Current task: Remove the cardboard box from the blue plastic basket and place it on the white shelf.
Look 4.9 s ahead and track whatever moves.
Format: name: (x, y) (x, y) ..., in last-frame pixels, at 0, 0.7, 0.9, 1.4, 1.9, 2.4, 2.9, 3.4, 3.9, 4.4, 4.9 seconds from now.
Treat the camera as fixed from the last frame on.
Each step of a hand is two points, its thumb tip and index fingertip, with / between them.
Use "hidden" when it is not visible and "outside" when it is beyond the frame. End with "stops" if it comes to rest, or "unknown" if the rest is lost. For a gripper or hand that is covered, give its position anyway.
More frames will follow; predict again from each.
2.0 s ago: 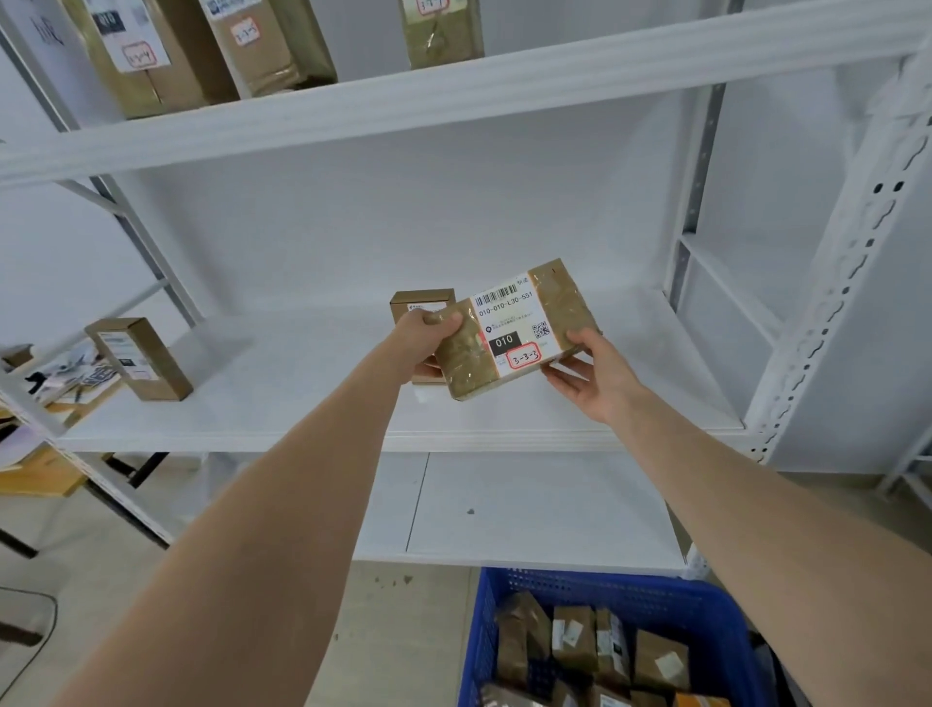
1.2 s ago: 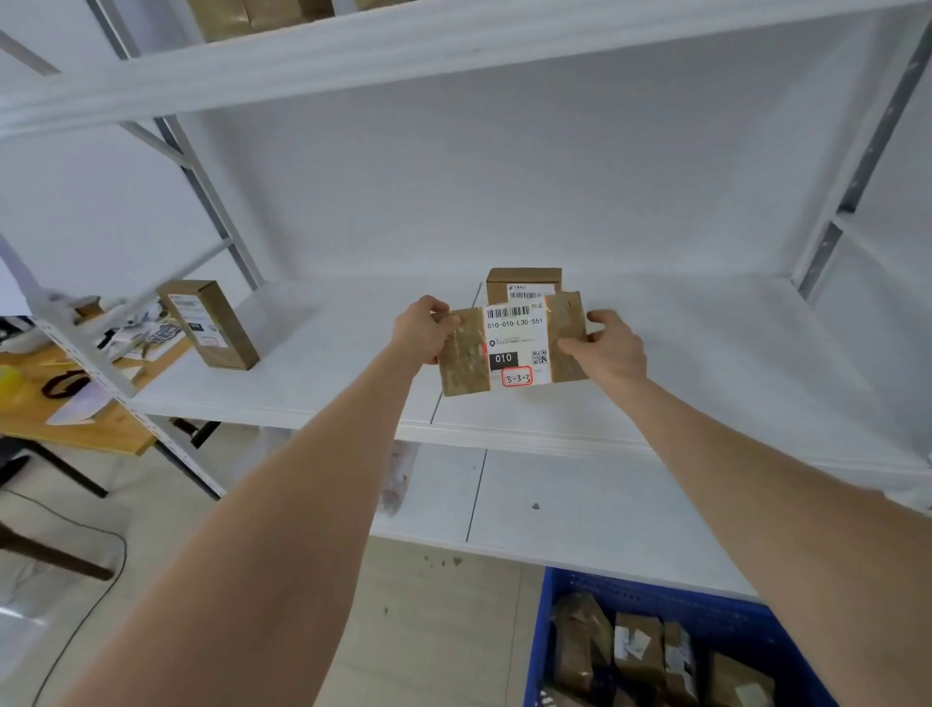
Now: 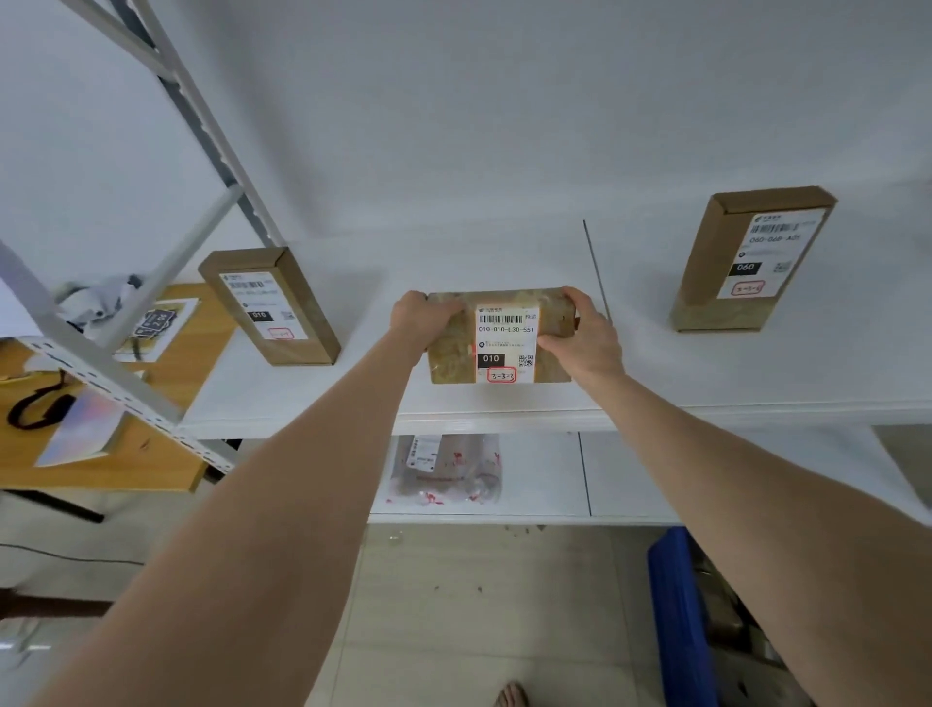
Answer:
tape-wrapped brown box with orange-edged label: (501, 337) (445, 341) (458, 343) (453, 333) (495, 361) (493, 367) (493, 366) (490, 339) (491, 314) (489, 310) (476, 312)
left hand: (464, 302)/(445, 315) (392, 313)/(380, 320) (397, 315)/(395, 325) (380, 297)/(385, 303) (420, 346)/(432, 346) (426, 357)/(430, 339) (446, 377)/(463, 328) (445, 349)/(461, 302) (448, 320)/(465, 278) (450, 329)/(463, 281) (585, 357)/(606, 337)
right hand: (538, 336)/(558, 291) (477, 340)/(496, 297) (490, 342)/(511, 303) (501, 326)/(511, 291) (543, 362)/(550, 329) (547, 370)/(552, 340) (539, 376)/(525, 341) (533, 353)/(519, 319) (526, 327)/(518, 294) (520, 325)/(515, 287) (647, 387)/(652, 335)

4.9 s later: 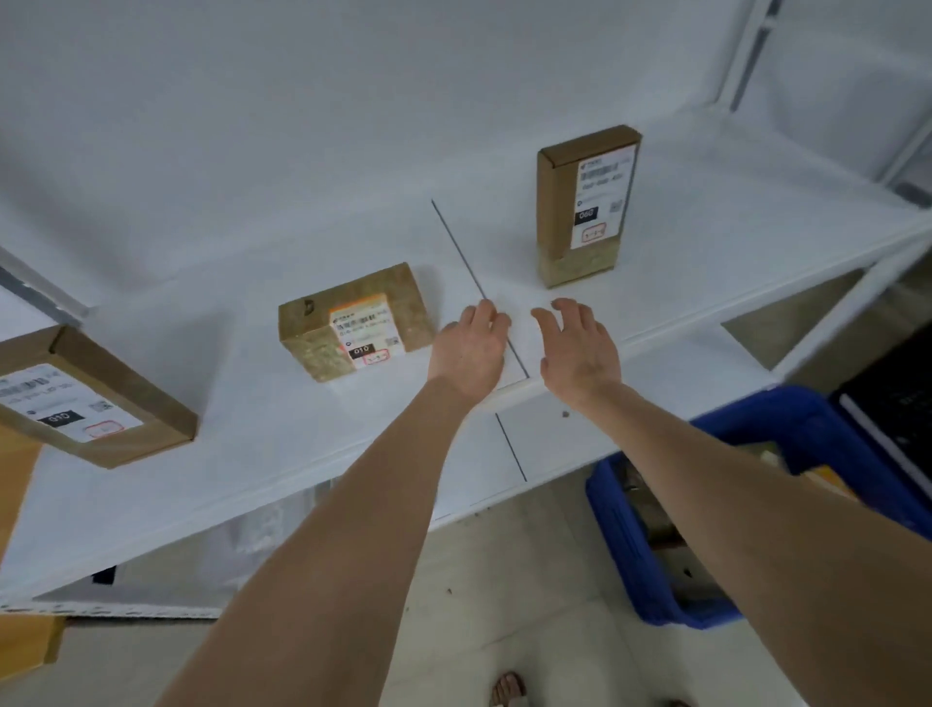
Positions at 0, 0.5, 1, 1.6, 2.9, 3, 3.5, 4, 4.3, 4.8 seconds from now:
flat cardboard box with 060 label at one end: (687, 571) (687, 571) (687, 571) (697, 584) (726, 378) (736, 340) (823, 217) (810, 221) (806, 245) (792, 228)
left hand: (483, 344)/(497, 317) (727, 452)/(720, 423) (766, 468)/(754, 447) (718, 533)/(700, 521) (852, 323)/(760, 370) (888, 277)/(771, 329) outside/(920, 159) outside outside/(913, 155) (900, 180)/(832, 160)
right hand: (550, 355)/(539, 303) (794, 448)/(779, 400) (821, 472)/(809, 429) (746, 560)/(729, 509) (900, 401)/(854, 366) (922, 375)/(874, 336) outside outside outside outside

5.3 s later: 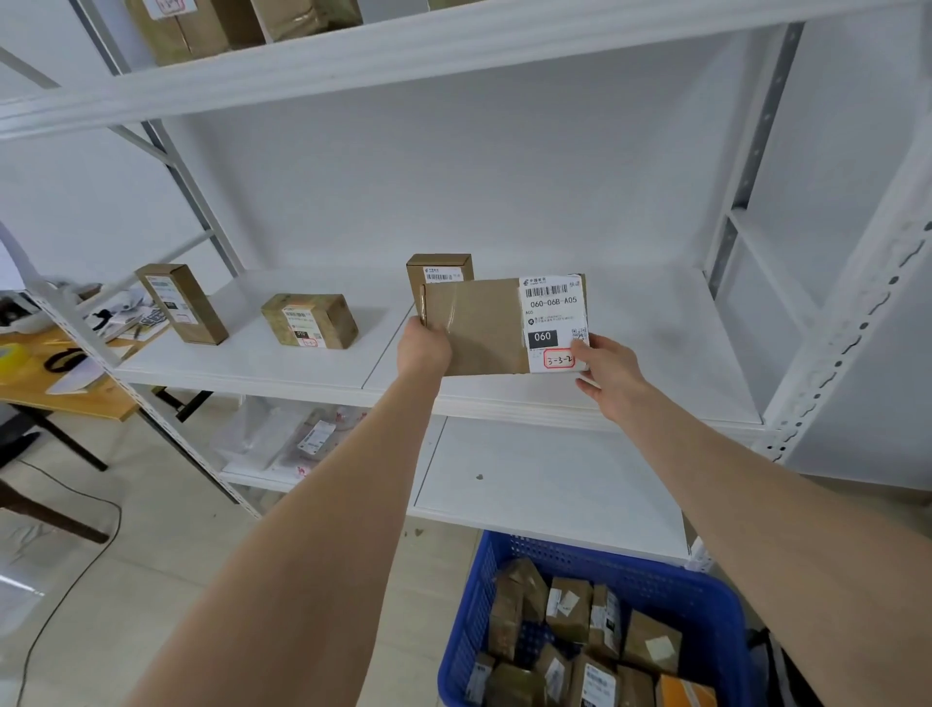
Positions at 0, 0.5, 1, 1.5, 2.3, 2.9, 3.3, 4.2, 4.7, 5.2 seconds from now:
flat cardboard box with 060 label at one end: (505, 325) (499, 339) (408, 331) (333, 331) (226, 330) (210, 334) (213, 336) (214, 341) (209, 342) (199, 343)
left hand: (429, 328)/(433, 329) (409, 338)/(429, 329) (360, 295)/(356, 312) (287, 300)/(286, 310) (194, 305)/(194, 312) (176, 311)/(175, 317) (178, 311)/(184, 319) (180, 317)/(190, 320) (196, 324)/(201, 318) (180, 337)/(197, 316)
right hand: (570, 346)/(570, 335) (538, 323)/(563, 328) (434, 321)/(459, 320) (356, 328)/(367, 322) (240, 331)/(256, 325) (225, 336)/(239, 327) (226, 339)/(247, 331) (227, 340)/(248, 330) (223, 342)/(248, 325) (218, 343)/(225, 316)

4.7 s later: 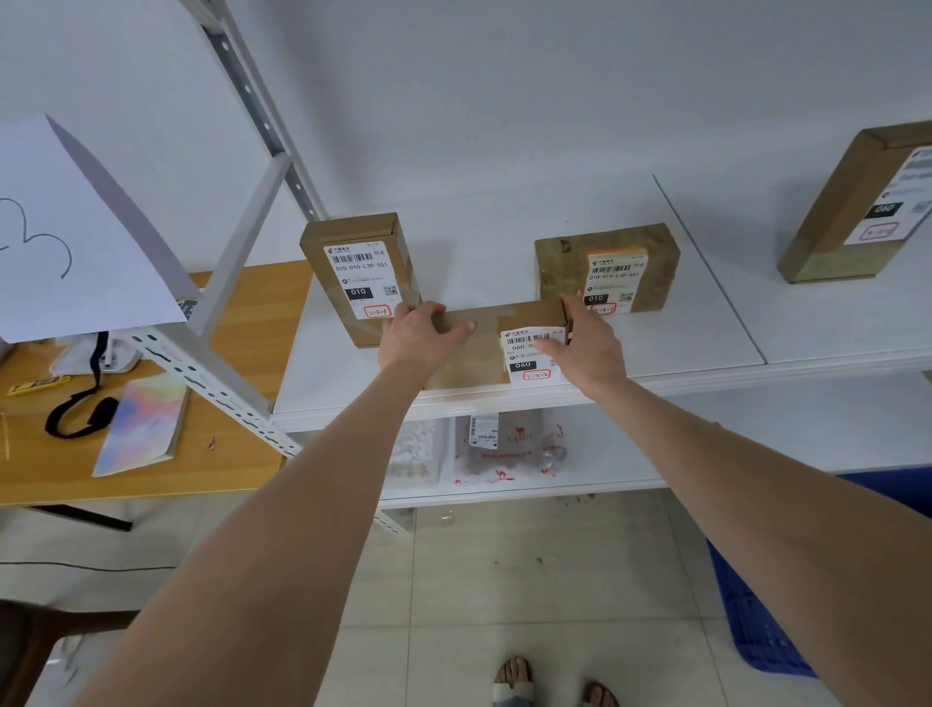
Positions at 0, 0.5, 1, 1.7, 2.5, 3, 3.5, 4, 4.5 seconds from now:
flat cardboard box with 060 label at one end: (492, 344) (486, 349) (487, 343) (483, 305) (475, 292) (477, 290) (461, 284) (456, 281) (468, 281)
slim cardboard box with 010 label: (363, 278) (363, 278) (363, 278) (363, 278) (363, 278) (363, 276) (348, 273) stops
left hand: (467, 319)/(439, 306) (446, 347)/(460, 304) (439, 377)/(456, 349) (448, 329)/(464, 307) (439, 277)/(454, 246) (356, 257)/(357, 202) (357, 251)/(362, 189) (507, 290)/(512, 251) (525, 293)/(527, 246)
right hand: (536, 340)/(556, 303) (531, 343)/(521, 295) (544, 345)/(519, 309) (540, 311)/(520, 280) (514, 296)/(501, 254) (476, 303)/(458, 254) (468, 309)/(444, 248) (569, 286)/(571, 233) (596, 292)/(593, 243)

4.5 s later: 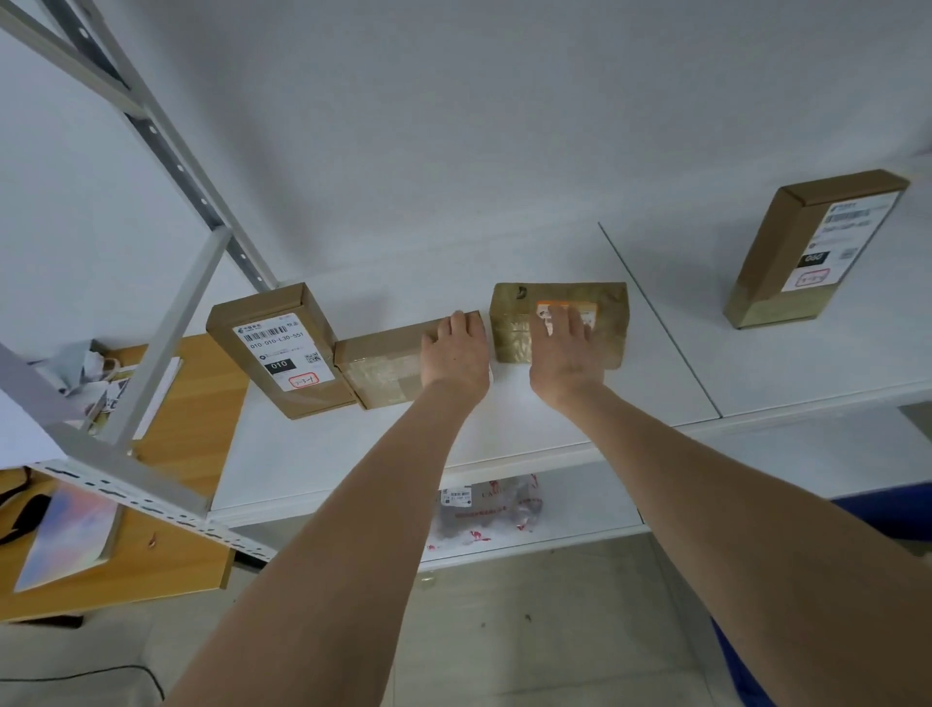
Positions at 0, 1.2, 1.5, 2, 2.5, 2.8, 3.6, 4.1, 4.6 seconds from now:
tape-wrapped brown box with orange-edged label: (561, 322) (597, 334) stops
flat cardboard box with 060 label at one end: (408, 361) (523, 371) stops
thick cardboard box with 010 label: hidden (926, 562) (926, 562) (926, 562) (926, 562) (925, 562) outside outside outside
left hand: (472, 365)/(470, 316) (928, 585)/(912, 539) outside outside/(918, 565) outside (929, 580)/(894, 563) outside/(931, 568) outside outside
right hand: (545, 358)/(538, 307) outside outside outside outside (929, 572)/outside outside outside outside

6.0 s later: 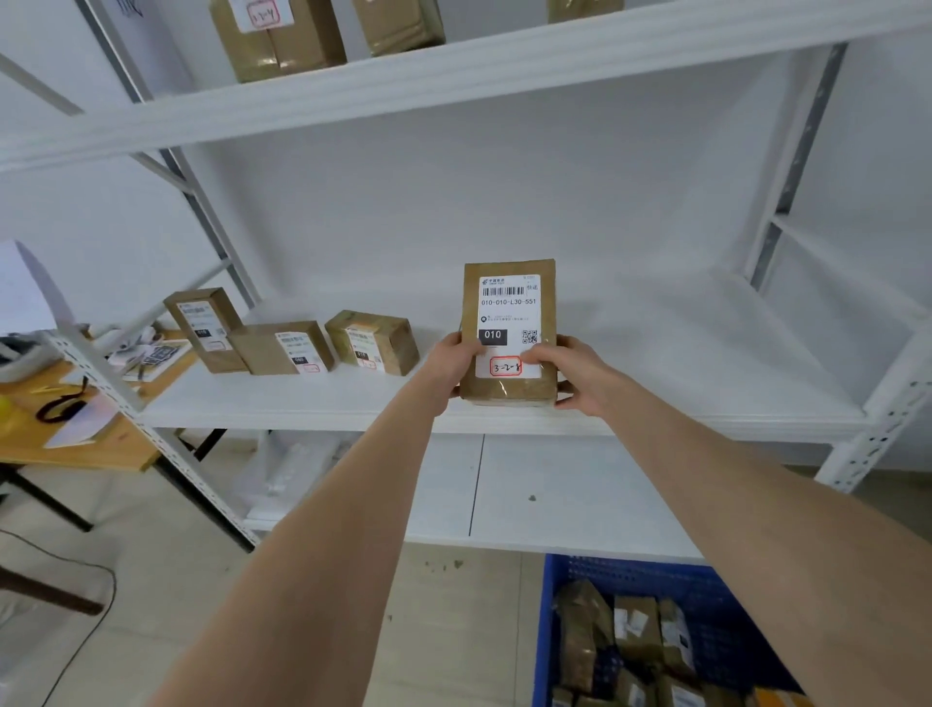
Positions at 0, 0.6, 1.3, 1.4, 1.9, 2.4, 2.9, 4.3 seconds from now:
thick cardboard box with 010 label: (508, 331) (461, 272) (385, 183) (390, 179) outside outside outside outside
left hand: (479, 351)/(484, 339) (429, 289)/(439, 290) (355, 168)/(350, 176) (359, 156)/(355, 153) outside outside outside outside
right hand: (519, 360)/(527, 346) (471, 307)/(496, 287) (394, 219)/(429, 210) (401, 205)/(437, 196) outside outside outside outside

